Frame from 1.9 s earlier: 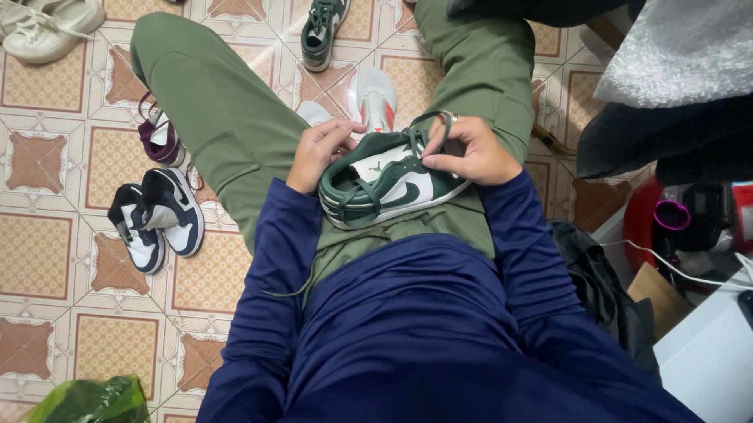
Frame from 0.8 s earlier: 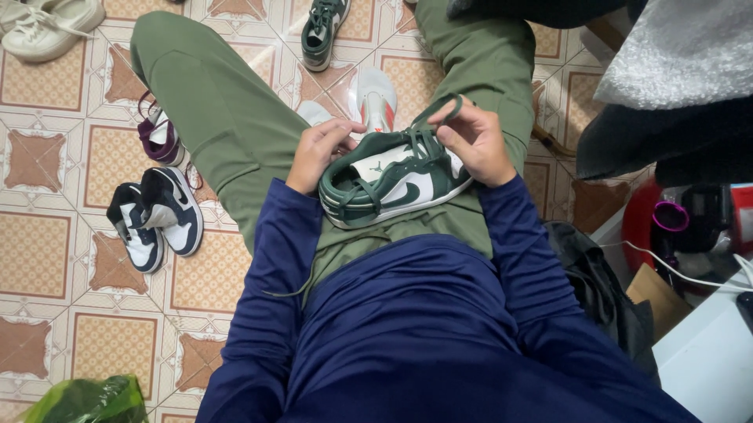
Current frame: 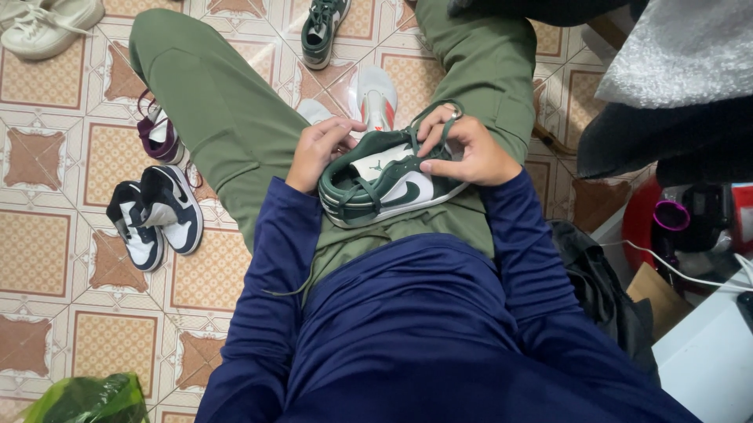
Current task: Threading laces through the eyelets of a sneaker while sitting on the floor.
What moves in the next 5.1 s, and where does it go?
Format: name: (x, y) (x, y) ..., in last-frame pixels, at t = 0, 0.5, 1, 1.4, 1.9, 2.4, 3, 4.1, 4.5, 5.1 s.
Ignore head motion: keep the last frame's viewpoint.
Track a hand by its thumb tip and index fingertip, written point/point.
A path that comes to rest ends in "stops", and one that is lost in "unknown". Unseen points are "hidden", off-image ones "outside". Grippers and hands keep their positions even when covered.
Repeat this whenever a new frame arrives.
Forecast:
dark green shoelace: (432, 130) (432, 131) (432, 131) (432, 131) (432, 132) (434, 133) (450, 141) (463, 135) (425, 139) (413, 137)
right hand: (417, 167)/(417, 154) (425, 164)/(422, 155) (424, 163)/(424, 156) (422, 159)/(425, 153) (421, 156)/(425, 149) (424, 159)/(429, 152) (459, 140)/(464, 134) (524, 88)/(519, 90) (446, 126)/(436, 119) (412, 163)/(413, 153)

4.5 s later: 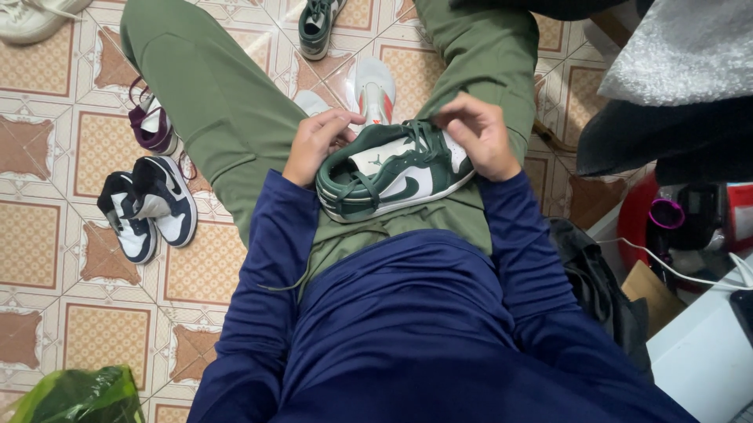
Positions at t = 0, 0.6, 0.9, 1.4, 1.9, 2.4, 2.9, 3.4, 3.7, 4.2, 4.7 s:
dark green shoelace: (426, 134) (414, 132) (415, 133) (417, 138) (421, 137) (464, 155) (547, 136) (549, 102) (425, 129) (416, 129) (417, 128)
right hand: (447, 122)/(437, 114) (412, 159)/(414, 148) (415, 164)/(418, 152) (427, 168)/(433, 157) (433, 174)/(442, 173) (532, 172)/(524, 167) (723, 166)/(718, 156) (735, 109)/(712, 95) (417, 125)/(421, 125) stops

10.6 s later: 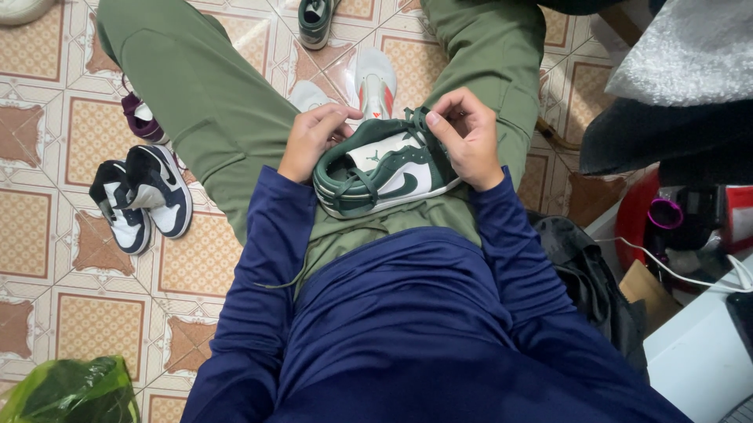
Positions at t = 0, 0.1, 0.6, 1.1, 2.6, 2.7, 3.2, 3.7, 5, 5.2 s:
dark green shoelace: (419, 123) (421, 123) (442, 120) (441, 123) (428, 129) (431, 131) (420, 126) stops
right hand: (427, 115)/(431, 113) (429, 112)/(434, 112) (488, 87)/(491, 89) (482, 100)/(484, 102) (428, 155)/(428, 154) (431, 161)/(435, 161) (410, 148)/(415, 144) (411, 140)/(411, 139) (429, 130)/(432, 146) (432, 130)/(433, 146)

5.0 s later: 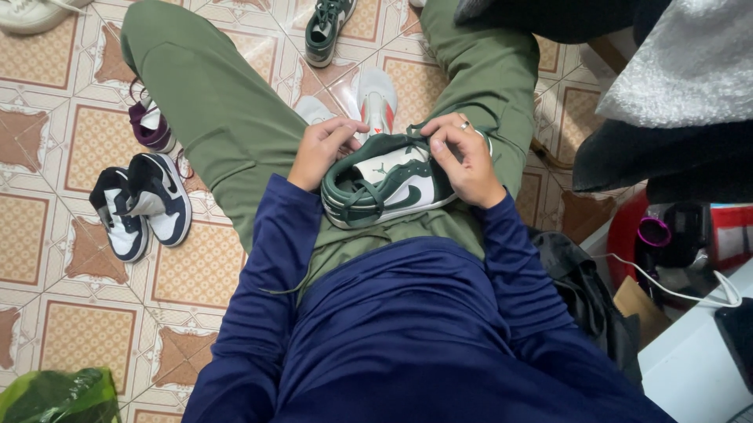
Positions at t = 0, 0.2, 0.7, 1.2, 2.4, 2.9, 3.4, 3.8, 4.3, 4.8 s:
right hand: (432, 140)/(434, 155) (435, 140)/(435, 156) (442, 151)/(451, 168) (442, 148)/(446, 165) (425, 143)/(436, 162) (426, 143)/(436, 160) (428, 139)/(436, 157) stops

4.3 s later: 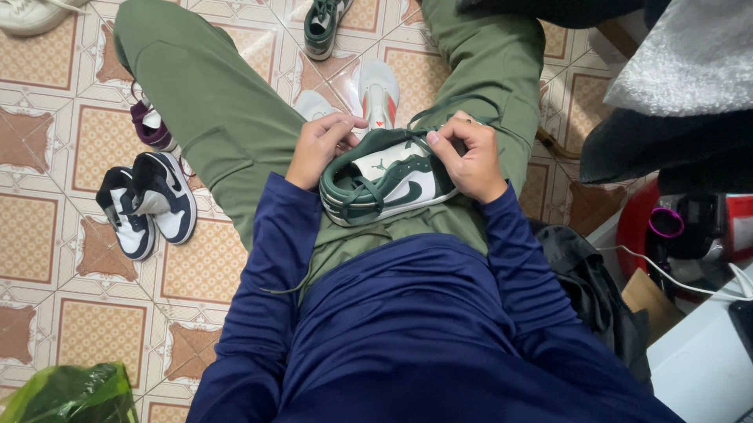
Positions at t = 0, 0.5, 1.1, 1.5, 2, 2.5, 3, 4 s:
right hand: (429, 134)/(438, 152) (427, 132)/(436, 150) (431, 135)/(438, 146) (431, 135)/(436, 144) (445, 120)/(447, 142) (415, 135)/(412, 122) (425, 130)/(423, 125) (436, 127)/(438, 131)

